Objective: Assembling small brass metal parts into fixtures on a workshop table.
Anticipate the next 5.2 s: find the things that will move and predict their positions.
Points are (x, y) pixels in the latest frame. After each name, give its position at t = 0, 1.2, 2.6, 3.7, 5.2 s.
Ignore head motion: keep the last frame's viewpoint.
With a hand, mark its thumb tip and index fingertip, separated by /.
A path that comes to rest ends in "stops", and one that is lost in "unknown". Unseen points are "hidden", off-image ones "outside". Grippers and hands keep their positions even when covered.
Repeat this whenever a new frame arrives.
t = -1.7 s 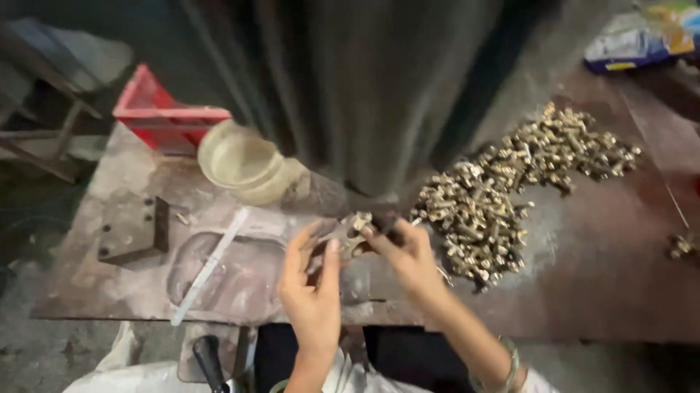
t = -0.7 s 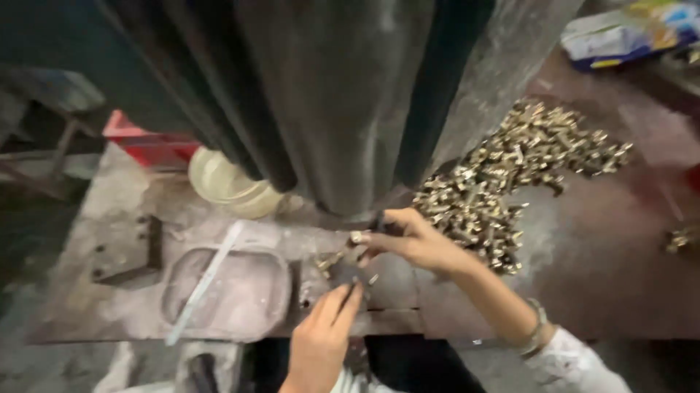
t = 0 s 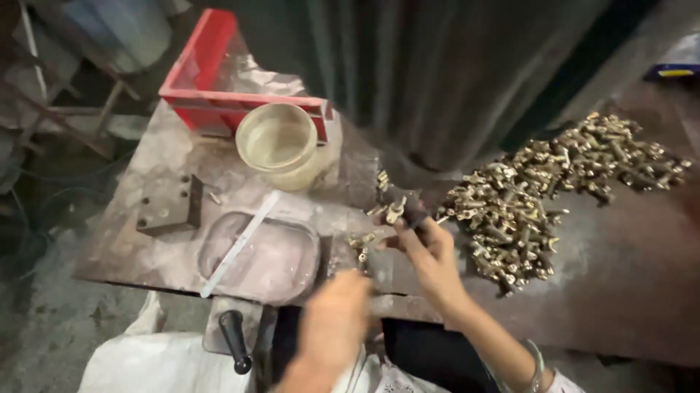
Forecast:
dark rag: (415, 216) (408, 210) (403, 215) (408, 241) (417, 209)
brass fitting: (395, 211) (393, 212) (389, 215) (392, 243) hidden
brass fitting: (359, 242) (359, 242) (361, 229) hidden (393, 209)
left hand: (358, 298)/(366, 284) (359, 290)/(352, 279) (355, 248)/(332, 215) (352, 269)/(353, 248) (479, 272)/(498, 249)
right hand: (400, 225)/(390, 217) (396, 226)/(385, 217) (400, 232)/(393, 232) (403, 271)/(396, 261) (402, 225)/(395, 215)

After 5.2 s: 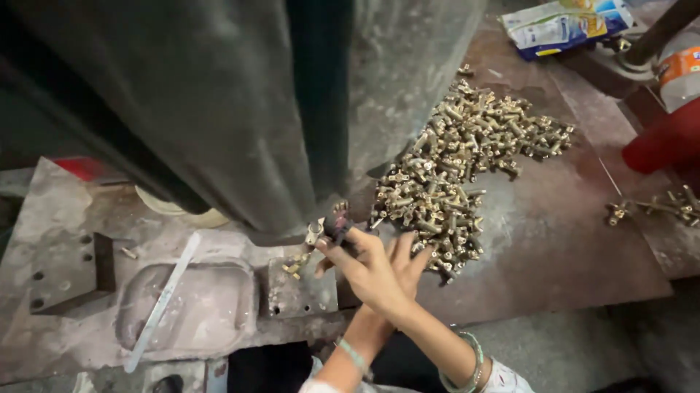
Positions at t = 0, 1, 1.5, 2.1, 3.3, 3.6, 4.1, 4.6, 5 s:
dark rag: (338, 227) (333, 226) (340, 236) (332, 230) (323, 234) (332, 233) (328, 236) (344, 269) (323, 279)
brass fitting: (315, 231) (316, 240) (316, 244) (314, 233) (311, 242) (313, 237) (311, 242) (324, 269) hidden
brass fitting: (295, 265) (295, 265) (295, 265) (295, 265) (278, 283) (283, 274) (255, 282) (274, 268) (287, 259)
small brass pin: hidden (348, 270) (294, 298) (215, 338) hidden hidden hidden hidden hidden
left hand: (414, 272)/(425, 246) (307, 309)/(308, 292) (364, 316)/(368, 300) (220, 330)/(226, 318) (289, 287)/(274, 279) (296, 278)/(285, 273) (263, 293)/(246, 263) (288, 299)/(284, 283) (189, 275)/(172, 257)
right hand: (325, 247)/(318, 238) (322, 246)/(308, 242) (324, 249)/(315, 245) (322, 247)/(310, 243) (316, 252)/(304, 245) (320, 249)/(310, 248) (323, 250)/(309, 238) (333, 277)/(329, 278) (355, 309)/(344, 300)

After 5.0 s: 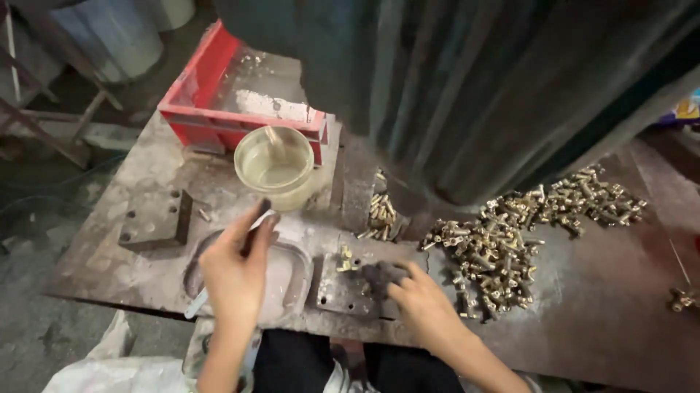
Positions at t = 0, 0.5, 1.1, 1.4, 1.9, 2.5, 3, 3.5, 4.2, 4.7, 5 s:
dark rag: (383, 276) (412, 241) (418, 236) (413, 236) (416, 232) (413, 236) (417, 232) (417, 236) (411, 234) stops
brass fitting: (383, 242) (392, 237) (395, 244) (388, 237) (391, 239) (391, 236) (402, 231) (401, 237) (394, 234) (393, 233) (393, 242)
brass fitting: (346, 260) (346, 260) (346, 260) (346, 260) (346, 260) (346, 260) (346, 260) (346, 260) (346, 260) (355, 256) (350, 298)
brass fitting: hidden hidden hidden (435, 309) (402, 292) (370, 279) stops
small brass pin: hidden hidden hidden hidden hidden hidden (292, 296) (308, 296) (362, 302) hidden hidden
left hand: (276, 236)/(265, 216) (395, 248)/(387, 227) (474, 275)/(449, 264) (420, 309)/(424, 304) (385, 310)/(395, 289) (417, 283)/(417, 275) (281, 300)/(293, 286) (295, 304)/(294, 293) (363, 309)/(354, 304) (352, 262)/(347, 258) (349, 300)/(336, 274)
right hand: (406, 312)/(399, 301) (394, 258)/(386, 242) (402, 247)/(395, 245) (400, 242)/(392, 242) (404, 248)/(389, 239) (392, 256)/(382, 244) (402, 247)/(395, 238) (404, 247)/(393, 235) (400, 244)/(391, 238) (398, 248)/(391, 243) (399, 248)/(389, 245)

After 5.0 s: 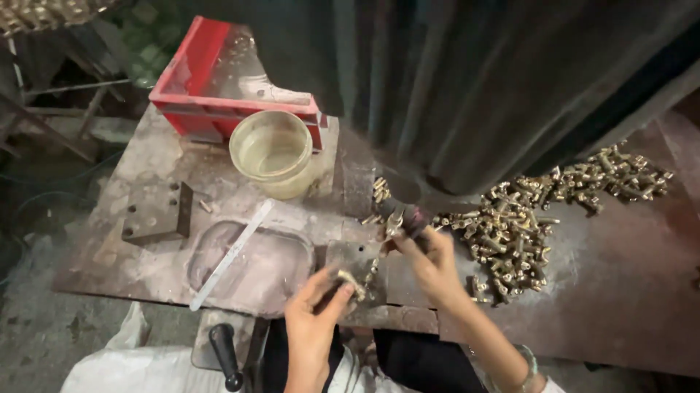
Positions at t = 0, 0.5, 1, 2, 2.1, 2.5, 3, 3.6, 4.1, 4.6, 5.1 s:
dark rag: (410, 221) (407, 214) (393, 295) (415, 244) (421, 232) (411, 222) (415, 218) (417, 217) (416, 215) (416, 216) (410, 212)
brass fitting: (393, 225) (391, 214) (379, 292) hidden hidden hidden hidden hidden hidden hidden hidden
brass fitting: (351, 284) (374, 245) (342, 245) (391, 235) (391, 228) (386, 218) (393, 230) (394, 225) (393, 225) (395, 227) (388, 221)
brass fitting: hidden hidden hidden hidden hidden hidden (425, 291) (394, 281) (371, 275) (385, 286) (379, 280)
left hand: (349, 287)/(335, 261) (360, 255)/(339, 220) (371, 295)/(370, 278) (373, 240)/(369, 219) (382, 272)/(387, 257) (470, 301)/(481, 281) (404, 305)/(409, 282) (381, 283)/(386, 268) (365, 296)/(373, 275) (377, 313)/(398, 283) (377, 305)/(388, 280)
right hand: (399, 231)/(388, 229) (399, 234)/(388, 225) (394, 301)/(397, 294) (404, 238)/(397, 236) (399, 241)/(392, 246) (397, 230)/(389, 224) (402, 228)/(387, 224) (403, 229)/(389, 223) (401, 228)/(387, 223) stops

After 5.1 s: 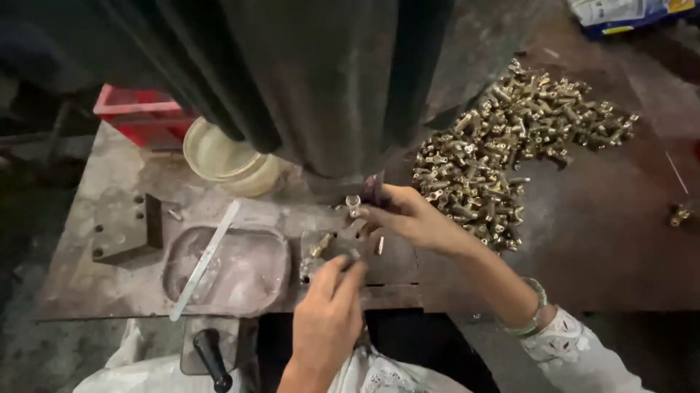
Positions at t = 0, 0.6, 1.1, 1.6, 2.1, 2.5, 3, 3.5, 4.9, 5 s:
dark rag: (373, 193) (382, 203) (377, 210) (376, 208) (373, 213) (375, 209) (376, 219) (378, 216) (389, 316) (390, 320)
brass fitting: (323, 246) (323, 246) (323, 246) (323, 246) (323, 246) (328, 251) (331, 288) (323, 241) (324, 249) (324, 249)
small brass pin: (381, 246) (317, 273) (271, 293) (328, 292) hidden hidden hidden hidden hidden hidden
left hand: (352, 289)/(358, 263) (384, 300)/(396, 279) (272, 300)/(272, 290) (320, 311)/(315, 296) (326, 295)/(317, 286) (322, 266)/(322, 249) (324, 300)/(313, 280) (293, 260)/(249, 223) (372, 324)/(369, 304) (373, 327)/(370, 304)
right hand: (361, 213)/(355, 212) (365, 214)/(360, 207) (362, 222)/(354, 218) (356, 223)/(351, 224) (361, 226)/(352, 223) (360, 224)/(353, 220) (359, 225)/(352, 223) (368, 233)/(361, 221) (388, 347)/(385, 323) (386, 347)/(384, 323)

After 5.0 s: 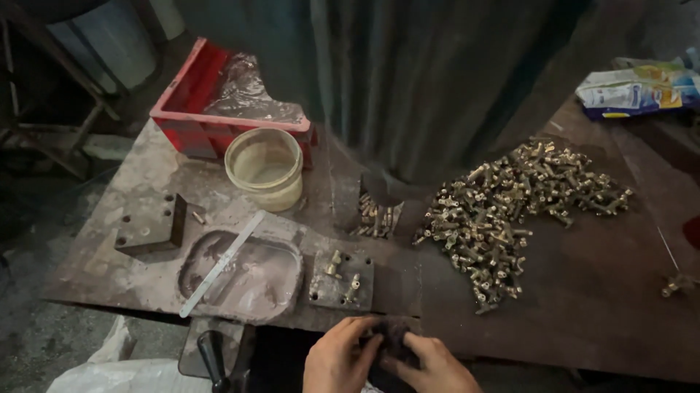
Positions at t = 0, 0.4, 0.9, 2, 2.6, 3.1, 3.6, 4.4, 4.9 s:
dark rag: (394, 337) (395, 338) (390, 342) (538, 248) (526, 250) (536, 254) (550, 248) (543, 246) (546, 244)
pile of brass fittings: (503, 211) (503, 211) (503, 211) (515, 197) (539, 183) (538, 183) (532, 202) (522, 204) (522, 203)
left hand: (379, 340)/(378, 318) (381, 342)/(379, 324) (380, 346)/(377, 325) (418, 357)/(419, 337) (487, 265)/(477, 227) (498, 294)/(516, 269) (477, 311)/(430, 254) (492, 320)/(442, 250) (481, 335)/(462, 277)
right hand: (386, 364)/(386, 341) (385, 363)/(387, 348) (384, 366)/(388, 348) (535, 237)/(531, 233) (520, 253)/(520, 252) (541, 259)/(527, 249) (540, 241)/(535, 241) stops

